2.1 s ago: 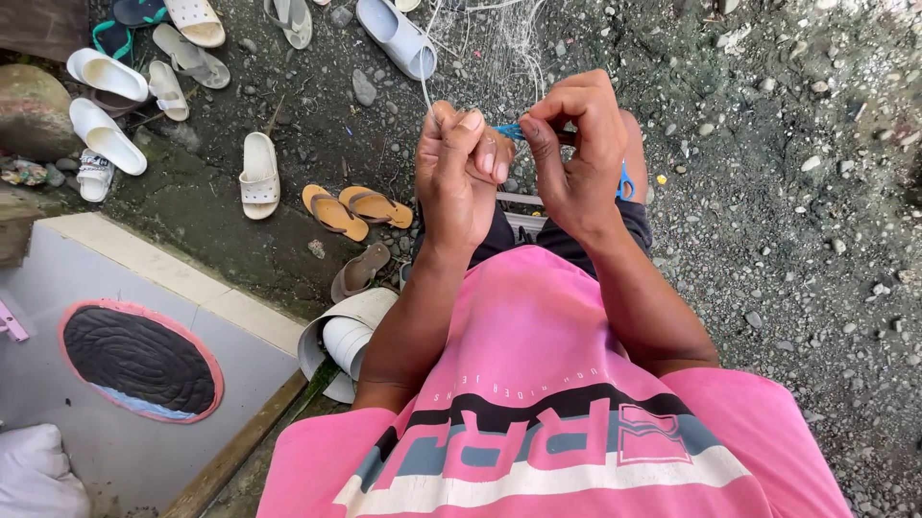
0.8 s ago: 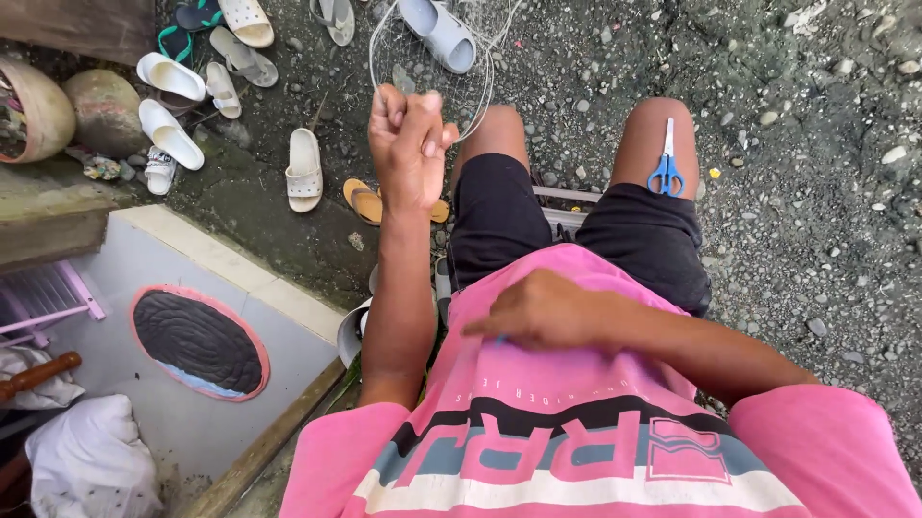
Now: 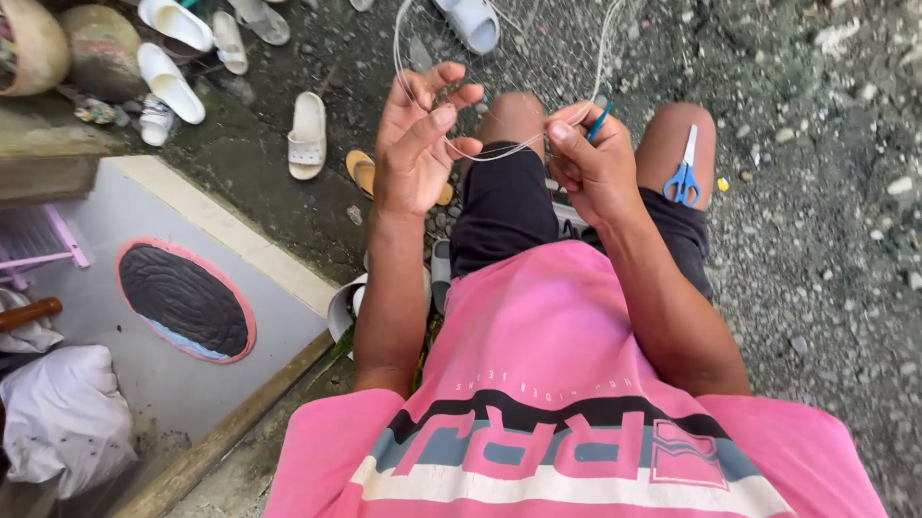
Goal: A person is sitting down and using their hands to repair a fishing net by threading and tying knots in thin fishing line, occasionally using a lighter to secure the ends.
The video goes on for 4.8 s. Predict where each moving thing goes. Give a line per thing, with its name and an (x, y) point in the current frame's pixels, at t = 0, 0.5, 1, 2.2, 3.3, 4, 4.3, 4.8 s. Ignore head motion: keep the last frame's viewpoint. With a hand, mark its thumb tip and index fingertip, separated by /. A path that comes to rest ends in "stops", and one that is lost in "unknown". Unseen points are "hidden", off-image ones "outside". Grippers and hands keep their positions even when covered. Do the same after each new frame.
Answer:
blue netting needle: (596, 124) (591, 166) (618, 169) (719, 367) (580, 151) (564, 148) (539, 147) (555, 259)
fishing net with looped white line: (504, 86) (530, 117) (541, 136) (553, 116) (536, 112) (538, 109) (528, 88) (494, 107)
left hand: (446, 113)/(426, 105) (535, 146)/(470, 135) (531, 147)/(485, 138) (559, 171)/(522, 143) (569, 156)/(511, 148) (572, 165)/(516, 152) (536, 154)/(503, 151) (513, 158)/(467, 140)
right hand: (553, 126)/(556, 131) (542, 167)/(548, 163) (576, 170)/(576, 171) (707, 366)/(664, 345) (579, 141)/(581, 140) (583, 137)/(573, 134) (531, 153)/(520, 156) (568, 256)/(548, 229)

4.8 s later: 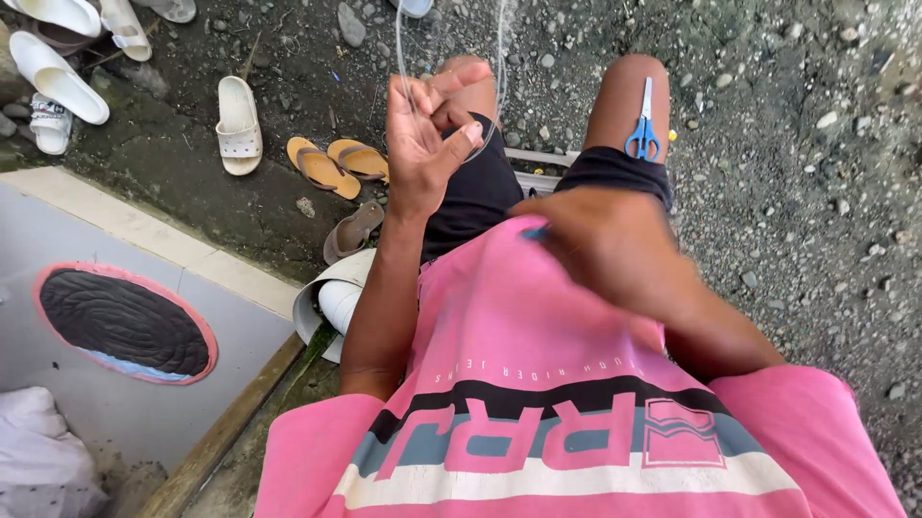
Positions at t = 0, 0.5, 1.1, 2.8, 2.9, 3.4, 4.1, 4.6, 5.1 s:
blue netting needle: (534, 233) (406, 312) (425, 331) (571, 162) (552, 187) (477, 286) (377, 326) (330, 315) (349, 324)
fishing net with looped white line: (451, 72) (456, 72) (449, 86) (475, 65) (474, 65) (454, 75) (456, 83) (459, 79) (473, 74)
left hand: (478, 128)/(425, 113) (491, 115)/(431, 115) (472, 110)/(433, 118) (460, 82)/(440, 98) (460, 83)/(436, 94) (452, 107)/(413, 88) (479, 117)/(424, 103) (479, 95)/(429, 89) (490, 109)/(443, 96)
right hand: (547, 228)/(524, 201) (422, 278)/(388, 268) (426, 312)/(394, 295) (538, 164)/(570, 106) (532, 201)/(504, 193) (508, 260)/(477, 261) (385, 292)/(364, 284) (338, 280)/(305, 269) (348, 289)/(317, 279)

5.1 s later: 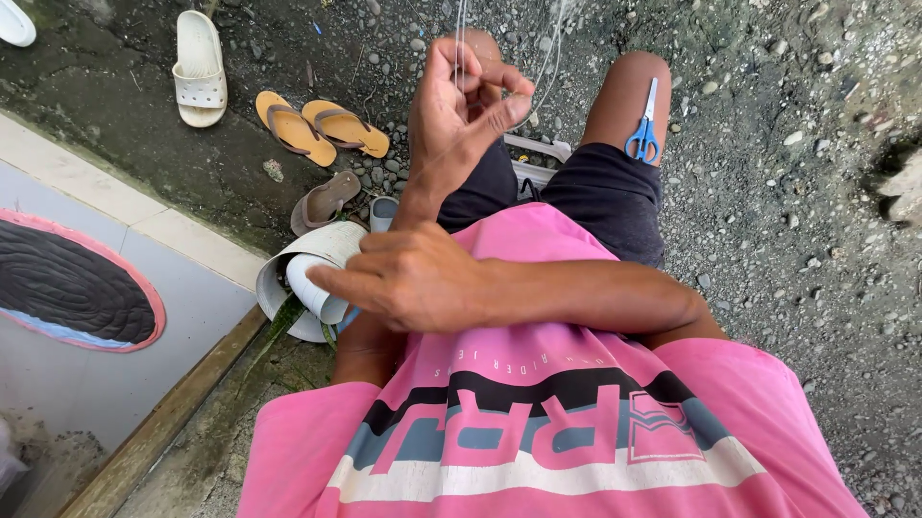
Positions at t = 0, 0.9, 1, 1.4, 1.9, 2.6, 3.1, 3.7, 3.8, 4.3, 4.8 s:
blue netting needle: (350, 318) (627, 90) (636, 102) (669, 122) (641, 119) (601, 116) (587, 105) (593, 84) (595, 86) (581, 49) (643, 131)
fishing net with looped white line: (510, 60) (525, 70) (532, 74) (568, 82) (534, 88) (550, 76) (541, 66) (549, 42) (547, 44) (561, 19) (564, 40)
left hand: (524, 102)/(473, 80) (526, 108)/(478, 104) (526, 105)/(483, 105) (542, 106)/(508, 117) (522, 98)/(495, 110) (544, 99)/(521, 111) (535, 86)/(510, 96) (535, 69)/(509, 85) (533, 69)/(510, 85) (549, 59)/(522, 75) (553, 72)/(520, 89)
right hand: (350, 280)/(317, 268) (587, 104)/(581, 101) (601, 115)/(602, 114) (632, 131)/(636, 133) (896, 218)/(863, 114) (595, 102)/(611, 114) (583, 98)/(585, 102) (603, 91)/(596, 64) (602, 92)/(598, 57) (590, 55)/(583, 29) (873, 83)/(826, 14)

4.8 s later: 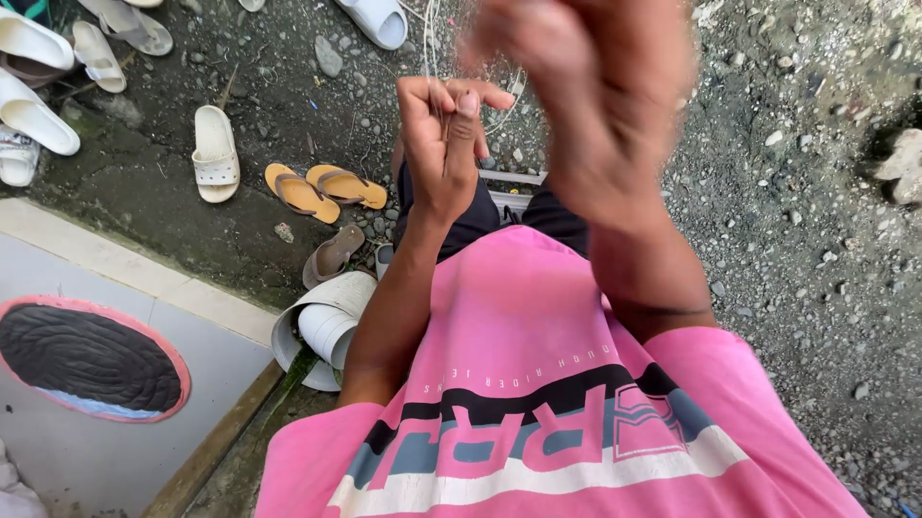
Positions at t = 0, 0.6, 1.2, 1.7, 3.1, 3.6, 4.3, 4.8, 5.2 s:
blue netting needle: (546, 133) (625, 206) (472, 269) (562, 100) (655, 122) (665, 114) (663, 90) (529, 89) (524, 86)
fishing net with looped white line: (470, 72) (470, 79) (455, 94) (471, 87) (556, 111) (570, 125) (540, 105) (472, 65) (467, 58)
left hand: (464, 98)/(445, 116) (465, 123)/(439, 127) (481, 143)/(424, 142) (416, 102)/(413, 115) (452, 103)/(460, 107) (501, 114)/(478, 109) (497, 109)/(472, 106) (463, 106)/(450, 103) (451, 102)/(446, 105)
right hand: (603, 52)/(567, 12) (573, 193)/(554, 197) (482, 251)/(449, 242) (525, 102)/(520, 95) (617, 112)/(635, 104) (622, 111)/(645, 91) (624, 80)/(626, 65) (480, 100)/(474, 89) (476, 97)/(467, 93)

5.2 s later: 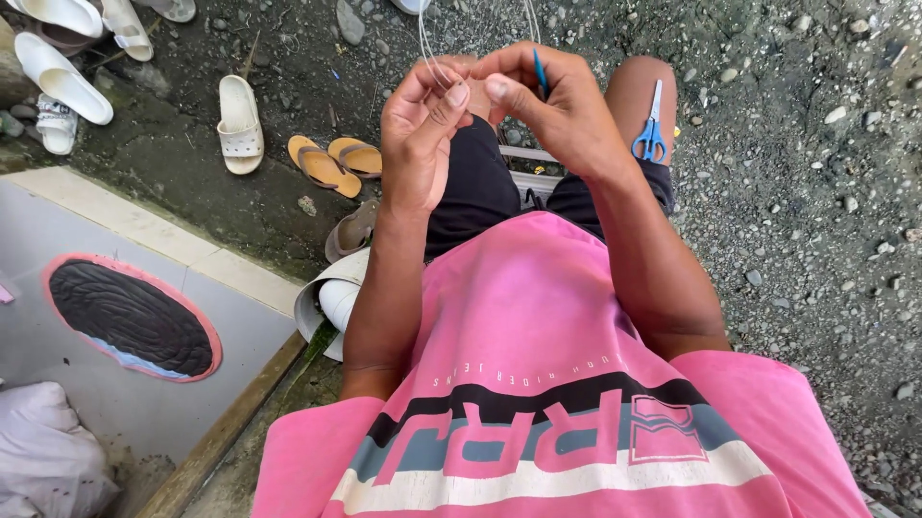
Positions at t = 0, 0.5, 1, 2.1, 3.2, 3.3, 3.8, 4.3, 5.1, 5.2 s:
blue netting needle: (540, 72) (536, 87) (541, 99) (556, 95) (573, 240) (525, 281) (463, 276) (572, 151) (541, 135) (529, 134)
fishing net with looped white line: (478, 40) (469, 40) (497, 39) (445, 58) (444, 48) (446, 43) (450, 55) (463, 59) (472, 63) (475, 61)
left hand: (460, 89)/(455, 91) (437, 88)/(434, 86) (479, 104)/(487, 84) (408, 114)/(420, 116) (416, 106)/(428, 106) (420, 106)/(431, 104) (447, 130)/(437, 111) (448, 125)/(445, 114) (463, 130)/(464, 120) (465, 131)/(470, 121)
right hand: (487, 84)/(478, 78) (477, 100)/(483, 109) (491, 99)/(495, 108) (504, 97)/(497, 95) (550, 234)/(540, 200) (521, 267)/(488, 245) (454, 303)/(429, 257) (561, 146)/(558, 130) (527, 130)/(531, 113) (521, 134)/(528, 116)

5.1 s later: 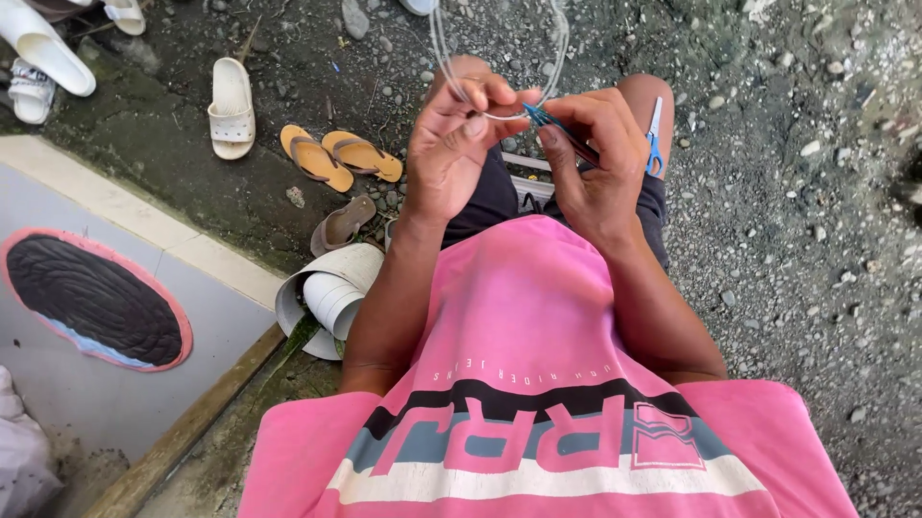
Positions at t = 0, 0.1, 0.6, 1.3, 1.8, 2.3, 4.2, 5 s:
blue netting needle: (559, 131) (548, 129) (570, 125) (544, 125) (499, 148) (516, 249) hidden hidden
fishing net with looped white line: (498, 55) (502, 53) (489, 51) (501, 57) (503, 53) (456, 49) (480, 38) (468, 46)
left hand: (483, 120)/(485, 111) (486, 121)/(490, 112) (471, 110)/(470, 104) (482, 118)/(482, 110) (481, 115)/(479, 108) (449, 107)/(444, 98) (480, 110)/(461, 91) (469, 102)/(450, 88)
right hand: (546, 125)/(551, 109) (541, 128)/(549, 111) (568, 117)/(562, 109) (541, 123)/(545, 106) (480, 213)/(486, 190) (514, 245)/(509, 225) (617, 10)/(594, 20) (645, 38)/(632, 42)

